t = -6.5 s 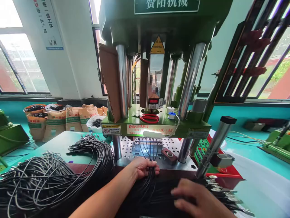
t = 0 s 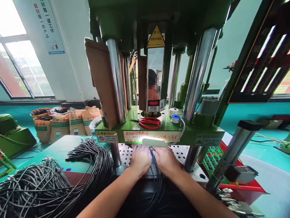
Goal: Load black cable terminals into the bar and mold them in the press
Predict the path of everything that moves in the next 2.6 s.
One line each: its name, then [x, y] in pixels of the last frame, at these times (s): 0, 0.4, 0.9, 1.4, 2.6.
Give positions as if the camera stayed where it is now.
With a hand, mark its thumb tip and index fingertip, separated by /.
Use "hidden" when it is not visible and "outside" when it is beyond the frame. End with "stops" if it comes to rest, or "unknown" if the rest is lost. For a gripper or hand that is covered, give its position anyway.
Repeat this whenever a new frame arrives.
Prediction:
metal terminal bar: [152, 151] [146, 151] [152, 149] [153, 150] [149, 149]
left hand: [152, 150]/[151, 145] [143, 156]/[148, 149] [147, 151]/[149, 148] [156, 153]/[156, 151] [148, 156]/[148, 148]
right hand: [153, 152]/[153, 151] [146, 151]/[147, 149] [154, 149]/[155, 148] [157, 151]/[157, 150] [152, 152]/[151, 148]

